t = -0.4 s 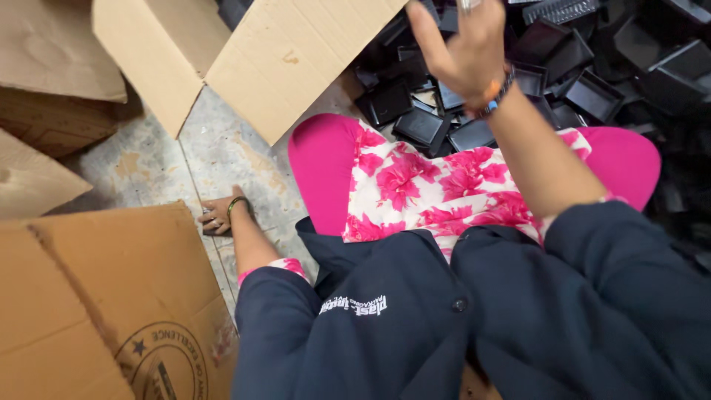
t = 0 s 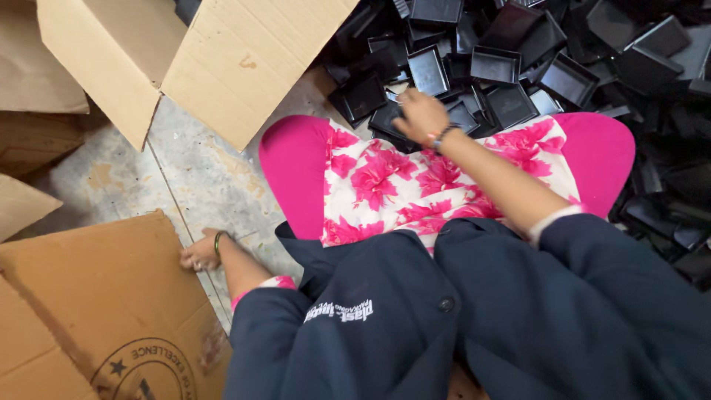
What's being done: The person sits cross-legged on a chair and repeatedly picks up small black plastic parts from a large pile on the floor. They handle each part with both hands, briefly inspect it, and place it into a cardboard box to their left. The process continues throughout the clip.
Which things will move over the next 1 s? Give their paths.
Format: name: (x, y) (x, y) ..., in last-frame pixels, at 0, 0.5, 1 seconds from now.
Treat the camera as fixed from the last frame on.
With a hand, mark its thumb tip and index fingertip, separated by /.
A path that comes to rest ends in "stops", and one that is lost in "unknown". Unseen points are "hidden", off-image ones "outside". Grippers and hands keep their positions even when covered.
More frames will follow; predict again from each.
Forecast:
small black plastic tray: (392, 120) (426, 109) (481, 96)
left hand: (202, 224)/(177, 255) (183, 184)/(123, 198) (349, 53)/(340, 42)
right hand: (396, 123)/(400, 98) (422, 127)/(434, 86) (471, 108)/(498, 79)

